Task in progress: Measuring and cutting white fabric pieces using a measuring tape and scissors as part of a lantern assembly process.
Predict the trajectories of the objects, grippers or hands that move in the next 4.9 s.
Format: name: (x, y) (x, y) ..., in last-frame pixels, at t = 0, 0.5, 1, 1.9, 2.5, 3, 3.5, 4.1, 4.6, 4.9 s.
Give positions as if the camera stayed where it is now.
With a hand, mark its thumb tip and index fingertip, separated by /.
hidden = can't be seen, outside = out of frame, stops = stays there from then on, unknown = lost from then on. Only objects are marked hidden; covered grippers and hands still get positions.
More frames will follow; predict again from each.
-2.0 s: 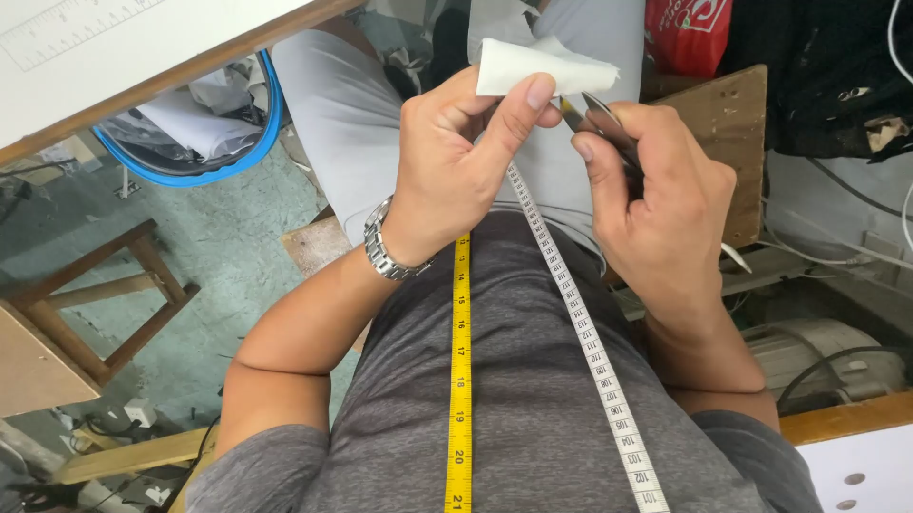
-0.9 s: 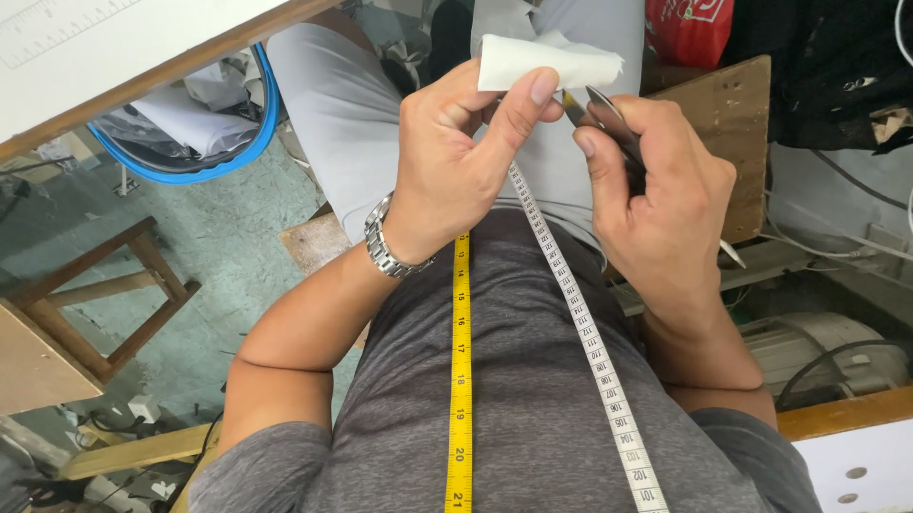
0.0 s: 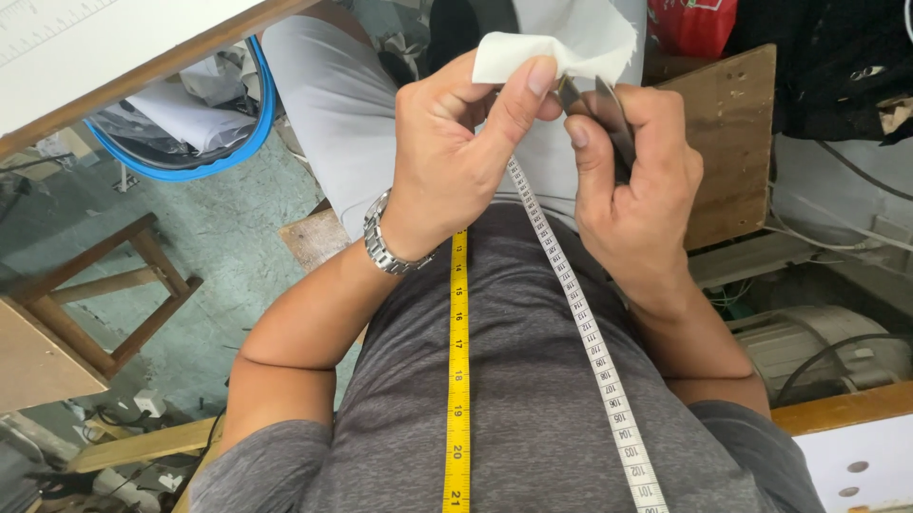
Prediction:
white fabric piece: (559, 51) (553, 49) (542, 60) (553, 20) (563, 24) (565, 32) (577, 41) (569, 55) (582, 63) (572, 61)
metal tailor's scissors: (611, 123) (617, 130) (739, 146) (663, 26) (669, 54) (662, 53) (701, 41) (664, 66) (703, 69) (668, 75)
left hand: (548, 75)/(562, 69) (557, 70)/(568, 82) (542, 83)/(540, 118) (518, 51)/(517, 47) (535, 16)/outside (545, 15)/(556, 8) (551, 23)/(554, 22) (553, 29)/(567, 19) (553, 42)/(558, 38) (555, 35)/(567, 26)
right hand: (580, 122)/(602, 106) (585, 127)/(608, 110) (737, 131)/(786, 124) outside (613, 53)/(645, 7) (608, 48)/(636, 11) (636, 18)/outside (613, 62)/(628, 27) (640, 52)/(656, 22) (618, 69)/(635, 34)

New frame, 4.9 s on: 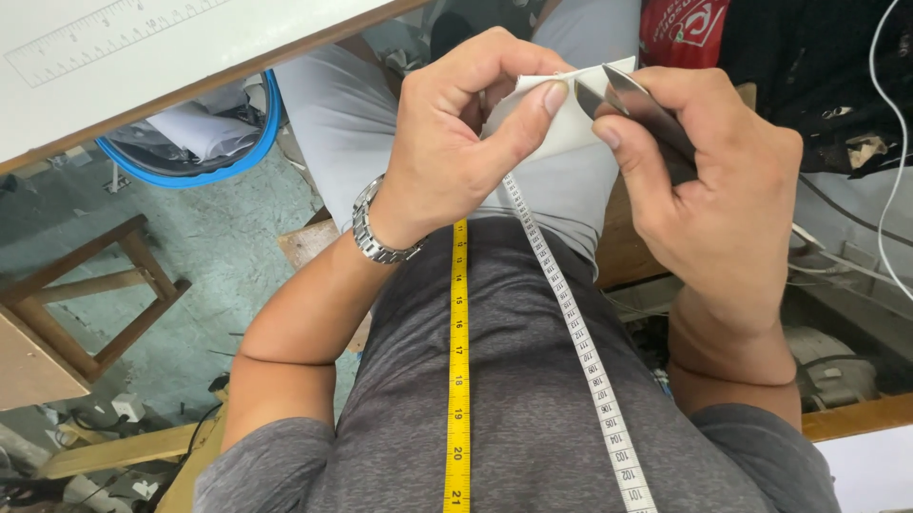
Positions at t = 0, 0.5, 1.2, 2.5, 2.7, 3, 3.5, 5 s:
white fabric piece: (572, 111) (573, 108) (572, 109) (604, 1) outside outside (708, 45) outside
left hand: (558, 89)/(568, 80) (561, 86)/(574, 76) (558, 84)/(572, 76) outside outside outside (641, 52)/(675, 43) (499, 61)/(498, 19)

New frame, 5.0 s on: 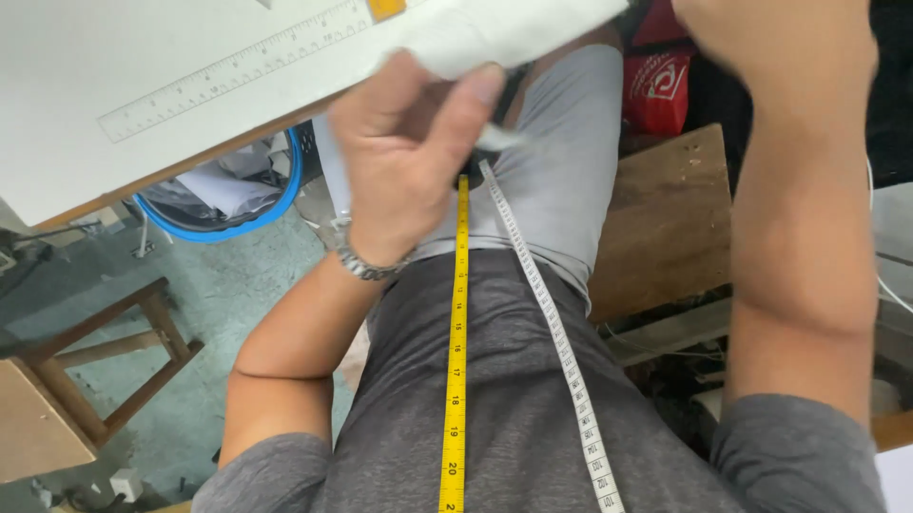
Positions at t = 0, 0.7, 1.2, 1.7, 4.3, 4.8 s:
white fabric piece: (506, 29) outside outside (507, 6) (535, 68) (528, 96)
metal tailor's scissors: hidden hidden (667, 46) (607, 92) hidden hidden
left hand: (498, 89)/(495, 59) (500, 16)/(474, 51) (524, 29)/(518, 43) (523, 63)/(513, 77) (553, 121)/(505, 151) (523, 140)/(478, 163)

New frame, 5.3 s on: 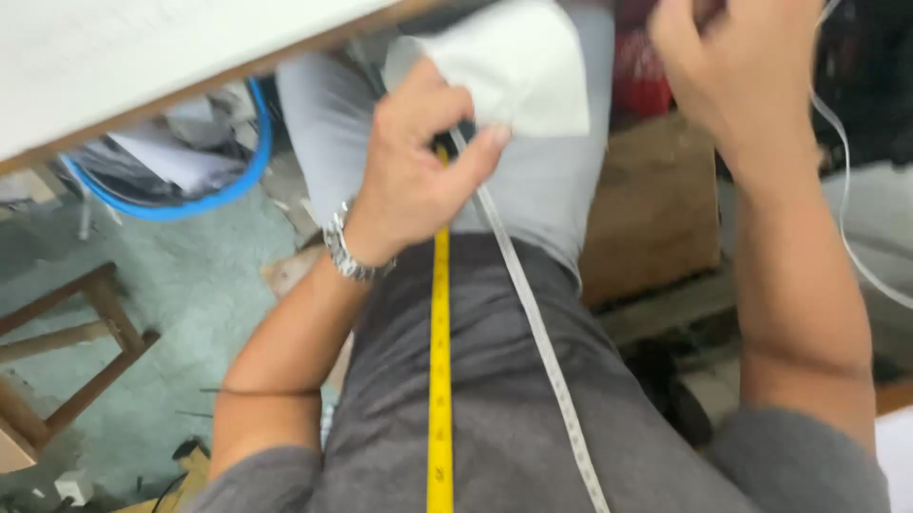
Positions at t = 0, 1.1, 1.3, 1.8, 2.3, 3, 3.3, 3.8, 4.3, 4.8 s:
white fabric piece: (516, 68) (595, 157) (547, 112) (539, 130) (518, 70) outside (573, 39) (561, 114) (618, 106) (582, 46)
left hand: (516, 119)/(506, 122) (591, 128)/(560, 117) (587, 210)/(532, 115) (525, 91)/(531, 104) (491, 52)/(502, 58) (493, 21)/outside (551, 15)/(561, 9) (574, 61)/(576, 64) (578, 90)/(583, 97) (545, 64)/(569, 126)
right hand: outside/(708, 28) (577, 112)/(581, 111) (584, 95)/(582, 93) (577, 127)/(561, 146) (520, 101)/(530, 43) (505, 87)/(532, 37) (592, 13)/outside (615, 8)/(622, 41) (768, 17)/(745, 43) (634, 62)/(627, 84)

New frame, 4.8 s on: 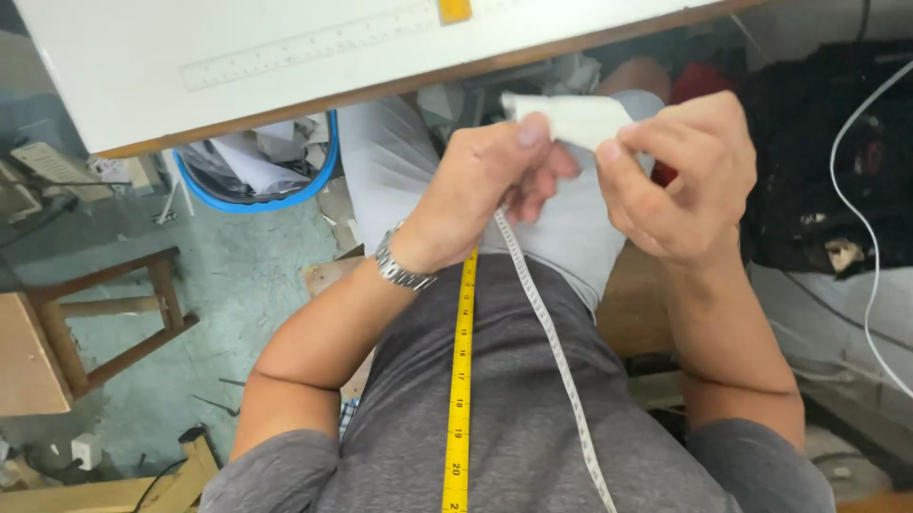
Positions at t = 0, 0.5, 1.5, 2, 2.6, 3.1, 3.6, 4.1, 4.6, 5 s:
white fabric piece: (578, 120) (559, 104) (523, 23) outside outside outside outside outside (525, 0) (536, 12)
left hand: (546, 128)/(566, 178) (572, 114)/(515, 150) (540, 36)/(504, 111) (625, 17)/(544, 94) outside/(548, 27) outside outside outside outside outside
right hand: (618, 136)/(608, 150) (609, 120)/(606, 131) (600, 25)/(580, 55) (648, 1)/(662, 9) outside outside outside outside outside outside

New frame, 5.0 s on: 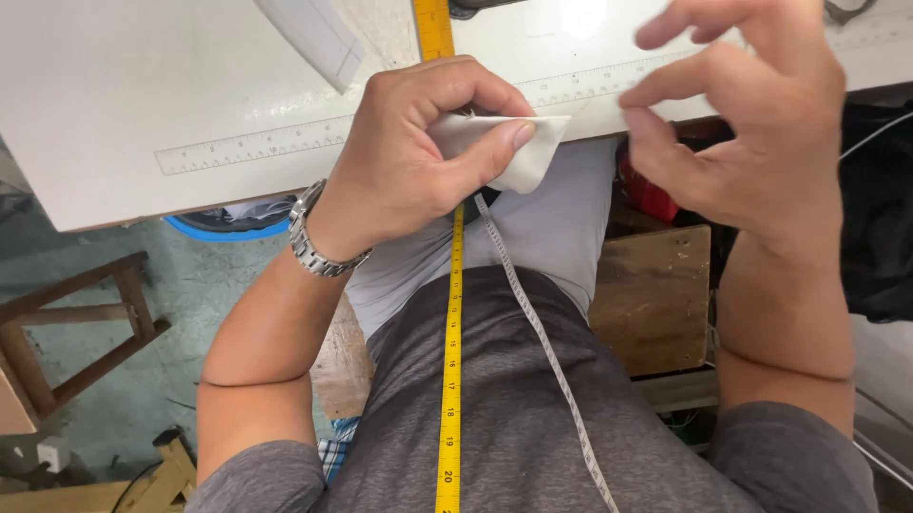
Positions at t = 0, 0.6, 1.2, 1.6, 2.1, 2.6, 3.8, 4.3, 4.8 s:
white fabric piece: (525, 151) (488, 169) (502, 187) (511, 177) (517, 186) (535, 197) (558, 210) (567, 188) (533, 211)
left hand: (533, 126)/(526, 127) (486, 134)/(485, 115) (501, 145)/(498, 140) (500, 182)/(494, 194) (496, 191)/(500, 198) (519, 194)/(515, 208) (551, 205)/(537, 223) (559, 227)/(540, 240) (492, 220)/(503, 228)
right hand: (627, 91)/(633, 107) (527, 151)/(529, 136) (527, 151)/(535, 147) (515, 184)/(521, 177) (537, 192)/(554, 206) (612, 231)/(615, 216) (633, 246)/(639, 236) (583, 250)/(580, 250) (540, 236)/(538, 200)

